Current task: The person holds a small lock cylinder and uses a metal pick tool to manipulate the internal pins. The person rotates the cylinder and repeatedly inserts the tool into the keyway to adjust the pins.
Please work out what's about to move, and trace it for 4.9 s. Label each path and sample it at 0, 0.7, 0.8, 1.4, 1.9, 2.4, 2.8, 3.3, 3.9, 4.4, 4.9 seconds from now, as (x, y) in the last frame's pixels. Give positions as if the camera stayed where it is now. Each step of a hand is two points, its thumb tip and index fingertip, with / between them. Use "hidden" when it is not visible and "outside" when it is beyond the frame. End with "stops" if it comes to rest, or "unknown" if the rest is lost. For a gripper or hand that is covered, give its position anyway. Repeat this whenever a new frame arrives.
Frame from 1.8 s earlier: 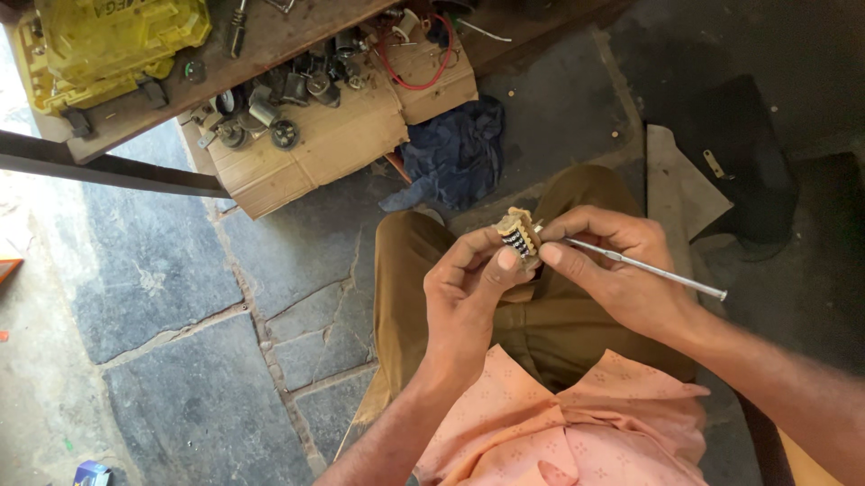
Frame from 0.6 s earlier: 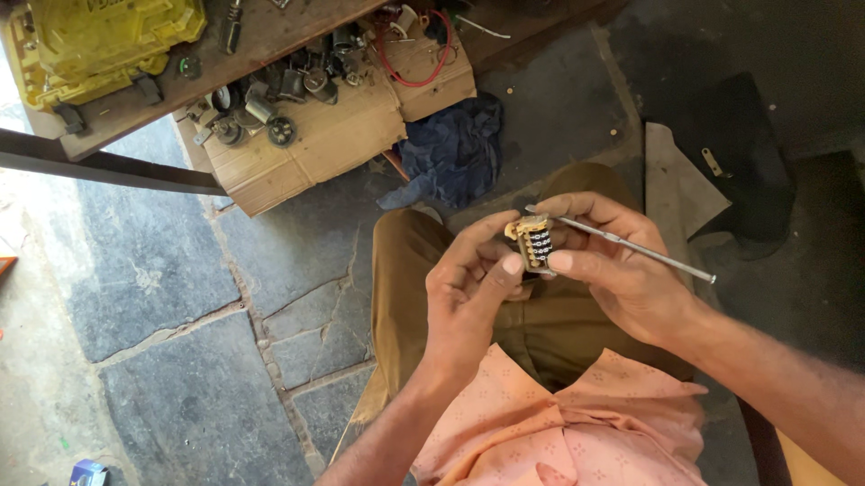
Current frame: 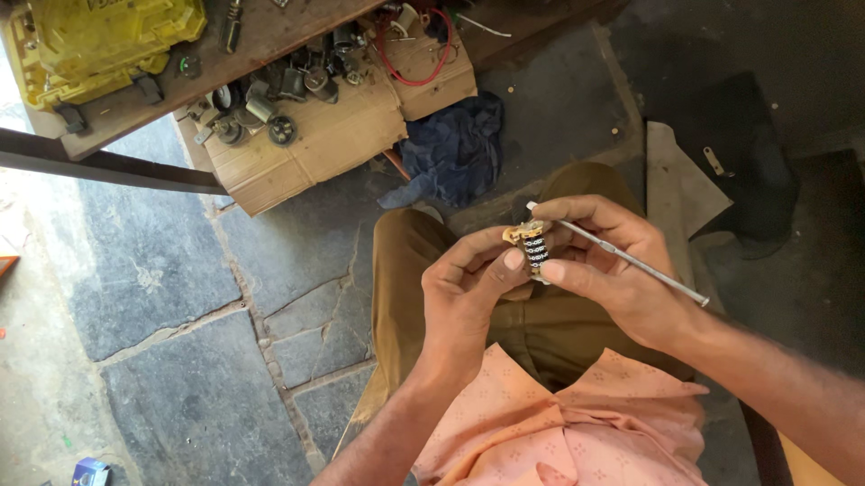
small lock cylinder with numbered dials: (532, 247) (536, 243) (538, 246) (538, 251) (537, 250) (535, 235) (539, 235) (539, 239) (537, 248) (549, 237) (547, 240)
thin metal pick tool: (619, 254) (618, 253) (619, 254) (622, 258) (622, 260) (620, 268) (624, 275) (624, 274) (604, 278) (613, 276) (612, 280)
left hand: (512, 254)/(516, 235) (512, 252)/(513, 239) (511, 252)/(512, 241) (507, 254)/(510, 245) (502, 250)/(512, 247) (501, 249)/(509, 244) (508, 255)/(523, 253) (515, 270)/(504, 219) (525, 268)/(521, 233) (527, 268)/(523, 230) (521, 263)/(531, 248)
right hand: (551, 268)/(540, 217) (550, 258)/(539, 216) (549, 258)/(539, 219) (549, 262)/(540, 224) (547, 264)/(540, 220) (547, 256)/(546, 221) (559, 248)/(560, 222) (559, 253)/(555, 225) (544, 265)/(544, 226) (554, 250)/(558, 221) (553, 254)/(558, 222)

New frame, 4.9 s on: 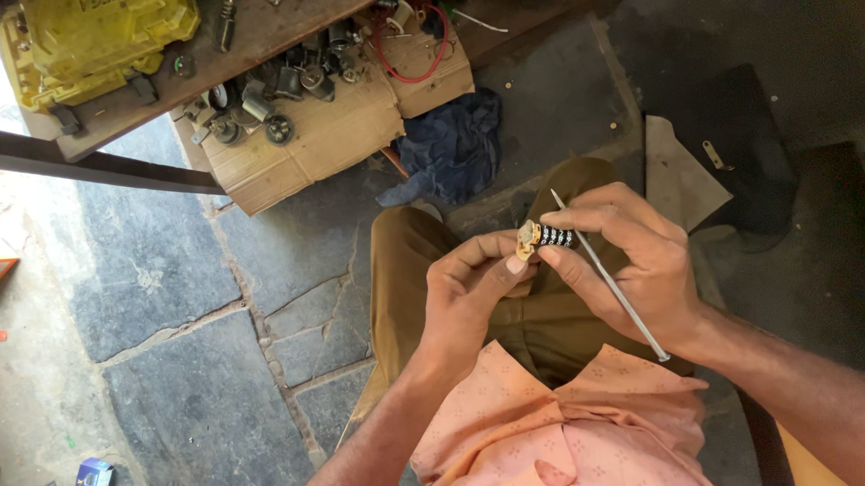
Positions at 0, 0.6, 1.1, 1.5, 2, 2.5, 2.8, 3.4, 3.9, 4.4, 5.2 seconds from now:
small lock cylinder with numbered dials: (543, 236) (543, 239) (544, 241) (545, 242) (556, 246) (554, 246) (556, 250) (556, 246) (553, 245) (555, 250) (551, 243)
left hand: (518, 260)/(528, 245) (511, 262)/(522, 259) (510, 261)/(521, 258) (512, 267)/(521, 263) stops

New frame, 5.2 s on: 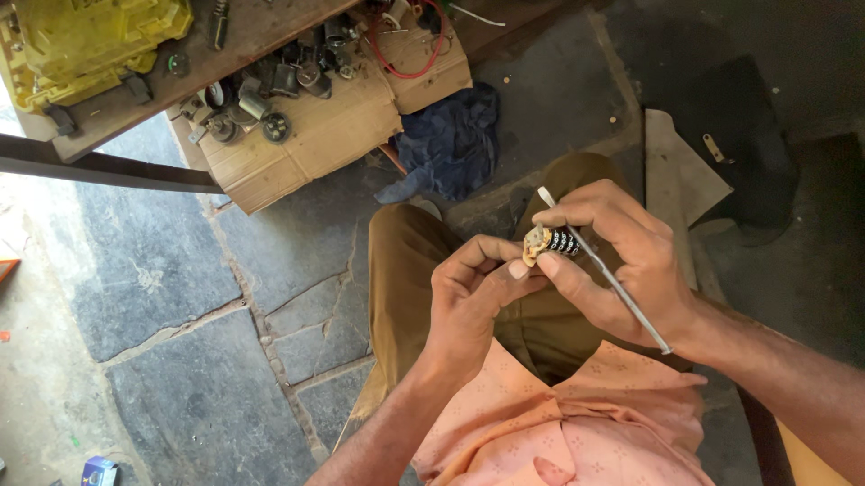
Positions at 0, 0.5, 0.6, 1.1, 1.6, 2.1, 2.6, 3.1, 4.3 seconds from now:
small lock cylinder with numbered dials: (550, 242) (539, 233) (540, 232) (540, 231) (542, 237) (542, 238) (541, 240) (542, 236) (530, 250)
thin metal pick tool: (604, 270) (610, 258) (610, 259) (628, 249) (624, 243) (627, 243) (629, 244) (620, 251) (609, 250)
left hand: (520, 266)/(526, 264) (508, 258)/(516, 258) (507, 255)/(514, 255) (511, 258)/(524, 262) (516, 261)/(528, 262) (521, 264)/(528, 263) (519, 264)/(530, 261) (513, 260)/(526, 259) (501, 244)/(519, 244)
right hand: (545, 256)/(550, 218) (554, 240)/(543, 209) (553, 243)/(544, 210) (553, 237)/(545, 211) (556, 228)/(541, 216) (555, 233)/(543, 218) (555, 237)/(546, 219) (553, 245)/(545, 219) (548, 250)/(534, 227)

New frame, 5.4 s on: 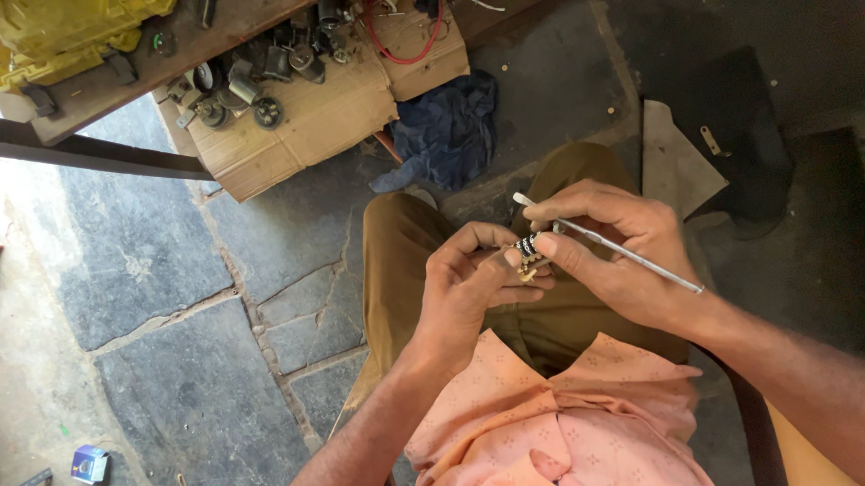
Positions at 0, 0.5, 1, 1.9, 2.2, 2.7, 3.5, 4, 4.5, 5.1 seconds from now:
small lock cylinder with numbered dials: (528, 251) (535, 230) (537, 222) (541, 212) (538, 219) (541, 222) (528, 219) (535, 232) (595, 301) (598, 300)
thin metal pick tool: (608, 243) (625, 229) (627, 235) (638, 224) (631, 236) (637, 239) (620, 250) (610, 258) (654, 344) (657, 345)
left hand: (512, 248)/(517, 249) (524, 260)/(518, 218) (522, 258)/(514, 218) (519, 256)/(512, 219) (517, 253)/(509, 218) (525, 257)/(524, 224) (502, 243)/(497, 210) (509, 255)/(512, 227) (568, 317)/(573, 299) (569, 313)/(582, 311)
right hand: (542, 245)/(533, 216) (557, 224)/(554, 195) (558, 223)/(561, 192) (566, 210)/(574, 187) (560, 220)/(568, 198) (564, 220)/(572, 201) (548, 238)/(549, 214) (547, 248)/(549, 218) (600, 312)/(609, 283) (605, 310)/(616, 282)

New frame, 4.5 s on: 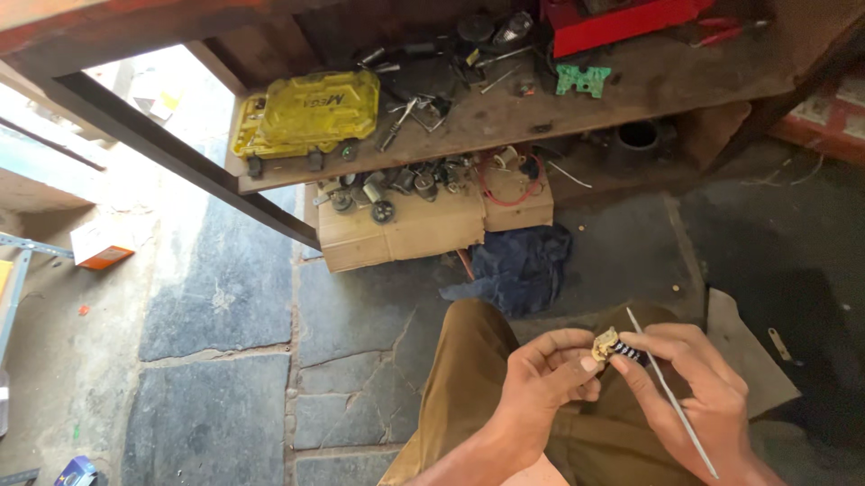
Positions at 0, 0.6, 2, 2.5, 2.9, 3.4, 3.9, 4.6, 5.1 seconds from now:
small lock cylinder with numbered dials: (615, 347) (618, 346) (556, 280) (550, 276) (545, 278) (554, 280) (562, 285) (546, 268) (543, 266)
thin metal pick tool: (672, 394) (674, 395) (620, 319) (612, 314) (605, 316) (614, 316) (621, 314) (635, 324) (634, 320)
left hand: (588, 360)/(592, 343) (590, 356)/(600, 356) (522, 301)/(530, 305) (525, 296)/(529, 302) (530, 295)/(527, 301) (542, 306)/(540, 254) (552, 318)/(546, 276) (524, 289)/(520, 243) (520, 284)/(522, 245)
right hand: (620, 358)/(631, 331) (625, 357)/(637, 331) (565, 291)/(578, 267) (562, 284)/(566, 261) (560, 286)/(557, 265) (564, 287)/(570, 262) (568, 288)/(573, 259) (583, 292)/(592, 262) (567, 298)/(575, 281)

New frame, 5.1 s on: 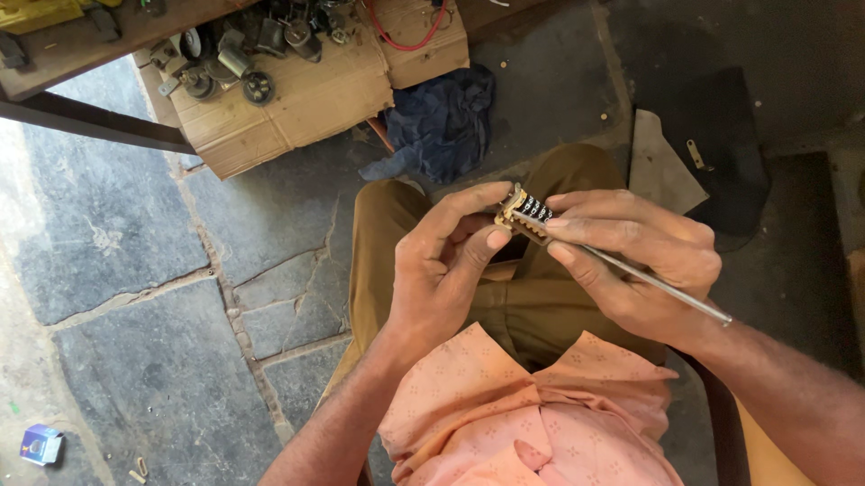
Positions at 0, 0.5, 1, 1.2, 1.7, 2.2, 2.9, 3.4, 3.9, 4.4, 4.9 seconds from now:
small lock cylinder with numbered dials: (524, 213) (522, 218) (523, 219) (526, 213) (525, 213) (522, 217) (524, 217) (506, 197) (526, 204) (542, 209) (539, 216)
thin metal pick tool: (623, 266) (614, 272) (616, 274) (619, 268) (616, 268) (613, 275) (613, 277) (602, 270) (612, 227) (617, 239) (608, 245)
left hand: (499, 233)/(502, 190) (499, 234)/(502, 194) (500, 237)/(496, 196) (492, 236)/(498, 195) (493, 231)/(497, 194) (492, 228)/(497, 197) (491, 232)/(497, 200) (478, 217)/(474, 177) (498, 228)/(496, 185) (520, 249)/(513, 191) (521, 253)/(514, 189)
right hand: (551, 245)/(560, 226) (547, 251)/(549, 230) (547, 252)/(551, 233) (552, 243)/(556, 228) (549, 242)/(554, 225) (546, 249)/(551, 231) (547, 248)/(553, 231) (558, 236)/(569, 209) (554, 230)/(558, 179) (554, 228)/(556, 193) (550, 235)/(547, 200)

